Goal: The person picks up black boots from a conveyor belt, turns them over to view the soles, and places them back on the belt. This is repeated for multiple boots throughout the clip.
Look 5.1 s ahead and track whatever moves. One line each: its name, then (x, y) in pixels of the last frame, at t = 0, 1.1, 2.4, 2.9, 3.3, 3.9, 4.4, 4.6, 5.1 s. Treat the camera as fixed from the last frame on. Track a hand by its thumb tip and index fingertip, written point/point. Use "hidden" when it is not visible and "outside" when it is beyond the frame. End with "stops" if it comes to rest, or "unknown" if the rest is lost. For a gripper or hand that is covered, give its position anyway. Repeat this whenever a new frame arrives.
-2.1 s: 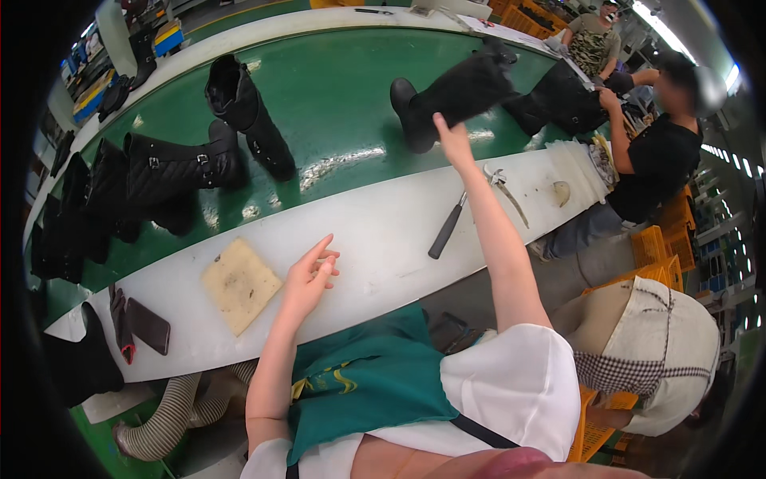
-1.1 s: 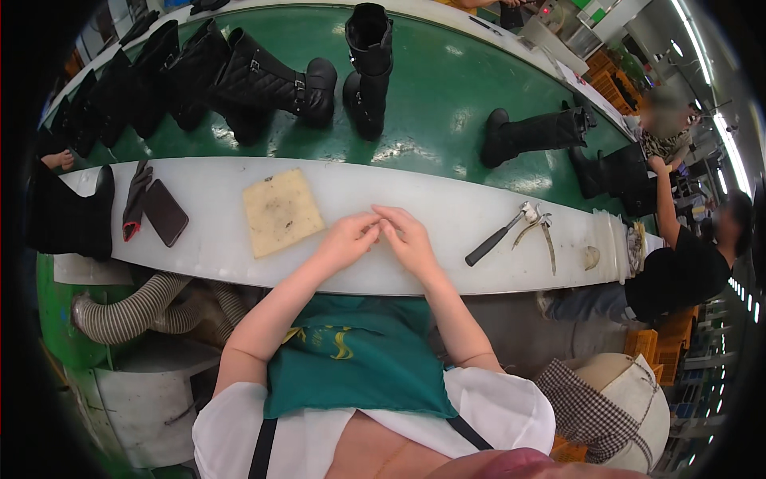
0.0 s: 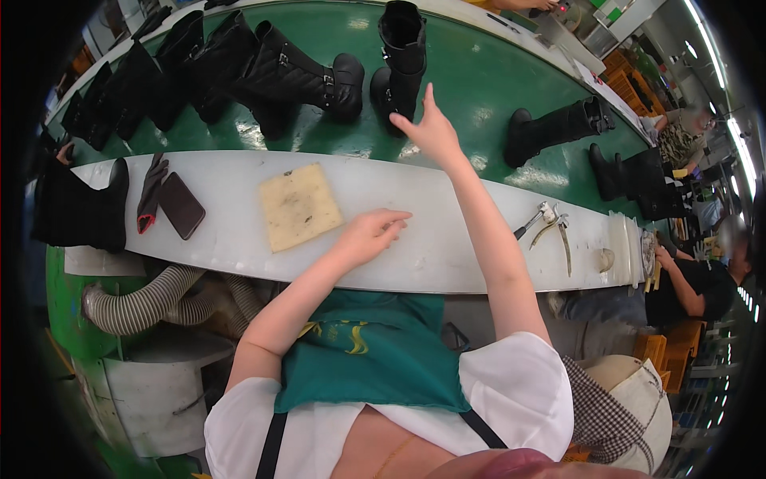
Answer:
tall black buckled boot: (400, 67) (455, 252) (293, 205) (308, 182) (309, 157) (291, 232) (279, 149) (420, 135) (488, 192)
left hand: (398, 226)/(410, 217) (398, 224)/(399, 184) (350, 198)/(390, 228) (357, 199)/(398, 221) (345, 193)/(387, 207) (342, 212)/(386, 237) (358, 200)/(388, 200) (378, 166)/(417, 176) (394, 182)/(372, 153)
right hand: (394, 121)/(430, 90) (422, 273)/(467, 219) (482, 239)/(483, 195) (456, 245)/(469, 200) (443, 244)/(461, 200) (405, 282)/(409, 254) (404, 263)/(411, 224) (426, 245)/(440, 195) (486, 204)/(462, 189)

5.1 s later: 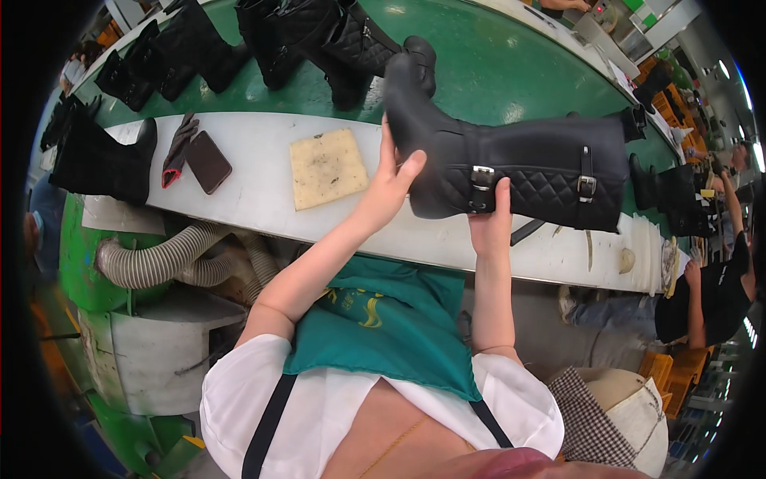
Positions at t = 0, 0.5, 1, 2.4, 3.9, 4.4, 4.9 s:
tall black buckled boot: (503, 162) (472, 130) (470, 144) (461, 165) (562, 102) stops
tall black buckled boot: (373, 46) (373, 46) (373, 46) (373, 46) (373, 46) (489, 58) (515, 140)
left hand: (410, 147)/(393, 121) (434, 145)/(433, 111) (404, 137)/(413, 108) (385, 144)/(405, 115) (389, 168)/(405, 160) (390, 171)/(406, 162) (412, 145)/(418, 128)
right hand: (505, 182)/(481, 165) (504, 169)/(485, 154) (507, 177)/(480, 156) (489, 193)/(458, 170) (477, 110)/(504, 75) (471, 72)/(485, 71) (527, 174)/(516, 147)

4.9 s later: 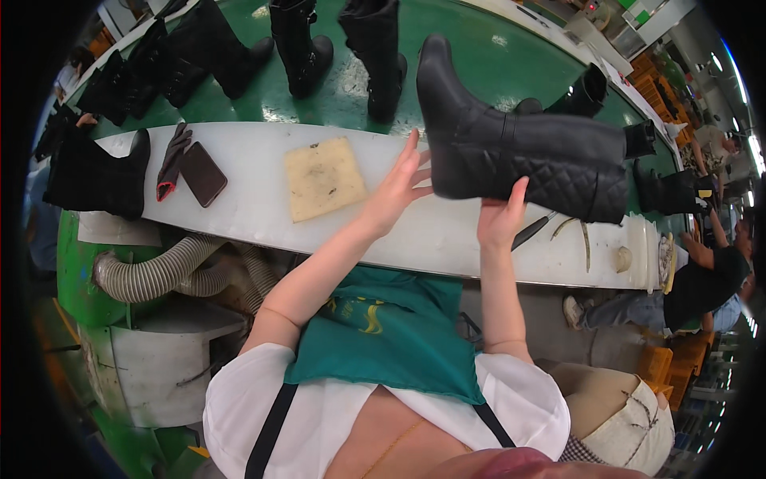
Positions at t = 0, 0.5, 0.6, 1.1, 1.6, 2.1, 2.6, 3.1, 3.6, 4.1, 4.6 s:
tall black buckled boot: (515, 146) (480, 230) (478, 228) (315, 179) (432, 126) (439, 125) (426, 120) (484, 144) (479, 145) (521, 154) (536, 104)
left hand: (412, 152)/(416, 134) (379, 155)/(407, 151) (377, 146)/(407, 149) (393, 158)/(437, 177) (388, 139)/(441, 149) (402, 147)/(440, 154) (392, 145)/(436, 154) (431, 154)/(469, 170) (436, 155)/(469, 170) (457, 191)/(448, 177) (418, 188)/(424, 168)
right hand: (526, 178)/(514, 152) (422, 257)/(445, 221) (410, 252)/(435, 216) (355, 282)/(343, 240) (456, 213)/(458, 160) (507, 185)/(503, 141) (478, 186)/(488, 142) (492, 175)/(495, 149) (504, 177)/(508, 154) (553, 153)/(554, 139) (529, 109)/(543, 108)

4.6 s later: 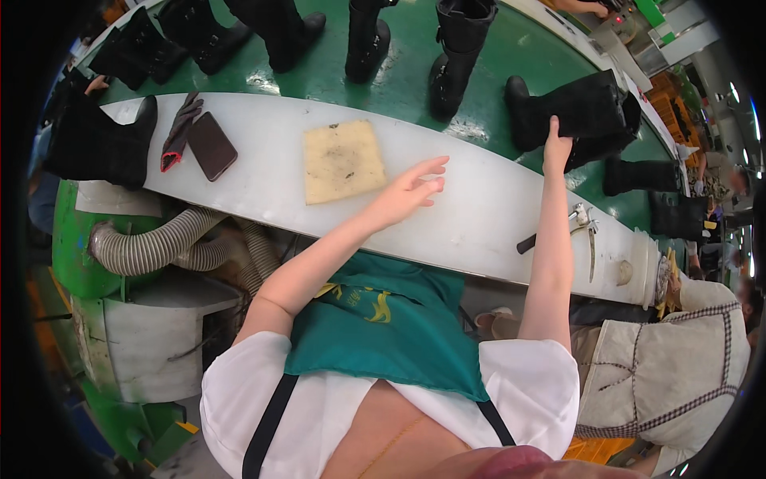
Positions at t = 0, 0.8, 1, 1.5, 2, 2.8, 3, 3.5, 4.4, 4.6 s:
tall black buckled boot: (565, 111) (576, 122) stops
tall black buckled boot: (458, 55) (490, 50) (528, 90) (524, 185) (523, 215) (508, 210) (506, 217) (493, 222) (353, 161) (345, 154)
left hand: (440, 180)/(445, 160) (438, 184)/(447, 169) (435, 181)/(443, 164) (422, 153)/(426, 118) (410, 127)/(440, 120) (405, 111)/(445, 115) (397, 112)/(440, 109) (396, 110)/(431, 108) (404, 147)/(444, 152) (392, 138)/(436, 147)
right hand: (553, 114)/(565, 114) (482, 68)/(494, 64) (526, 93)/(518, 87) (544, 198)/(523, 173) (536, 228)/(520, 199) (525, 228)/(507, 200) (511, 243)/(496, 211) (466, 249)/(488, 214) (345, 263)/(338, 236) (358, 260)/(350, 237)

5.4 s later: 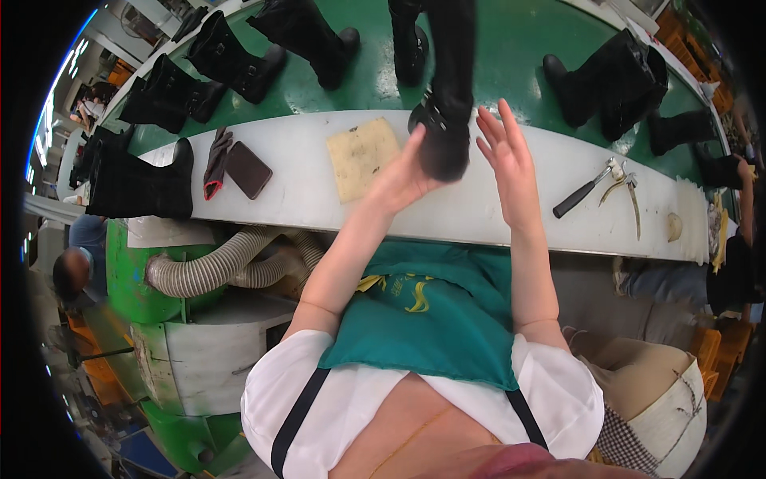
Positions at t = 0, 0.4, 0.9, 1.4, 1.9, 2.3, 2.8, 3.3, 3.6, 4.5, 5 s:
tall black buckled boot: (446, 93) (554, 95) (567, 60) stops
tall black buckled boot: (408, 40) (408, 40) (408, 40) (429, 16) (497, 80) (508, 144) (490, 153) (459, 142) (477, 157) (348, 158) (370, 113)
left hand: (421, 126)/(449, 128) (455, 153)/(444, 127) (438, 157)/(442, 133) (446, 163)/(451, 140) (397, 116)/(419, 103) (426, 141)/(430, 115) (434, 147)/(416, 109) (412, 61)/(444, 62) (414, 75)/(438, 69) (406, 152)/(450, 173) (421, 136)/(472, 145)
right hand: (503, 139)/(499, 103) (562, 108)/(551, 96) (560, 80)/(592, 80) (412, 33)/(440, 21) (531, 92)/(511, 78) (555, 177)/(529, 144) (552, 175)/(519, 150) unknown

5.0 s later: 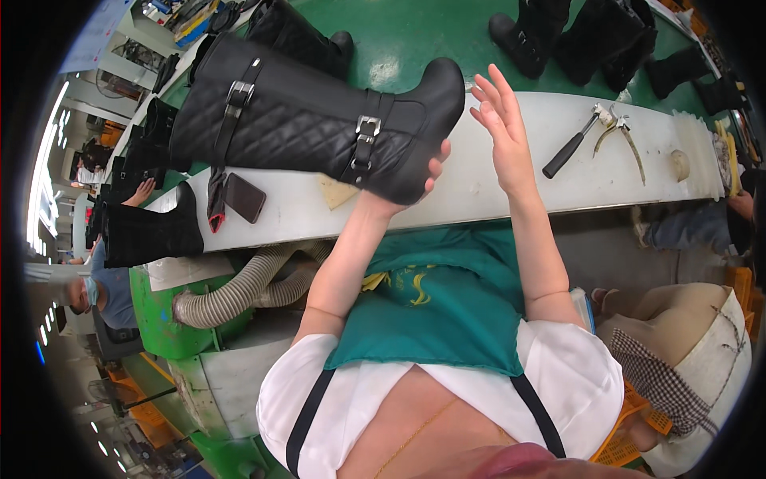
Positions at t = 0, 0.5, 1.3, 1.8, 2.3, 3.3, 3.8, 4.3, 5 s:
tall black buckled boot: (317, 122) (372, 90) outside (483, 13) stops
tall black buckled boot: (302, 34) (302, 34) (302, 34) (311, 33) (428, 60) (505, 174) (392, 182) (370, 192) (389, 75)
left hand: (385, 128)/(436, 125) (399, 119)/(434, 118) (373, 114)/(378, 100) (309, 44)/(320, 56) (423, 118)/(425, 113) (433, 163)/(431, 134) (364, 105)/(410, 111) (366, 108)/(419, 115) (372, 119)/(422, 121)
right hand: (488, 102)/(492, 69) (422, 145)/(447, 77) (457, 12)/outside (481, 58)/(509, 39) (468, 53)/(444, 53) (553, 155)/(531, 174) (398, 152)/(400, 167) (374, 166)/(379, 171) (409, 31)/(381, 48)

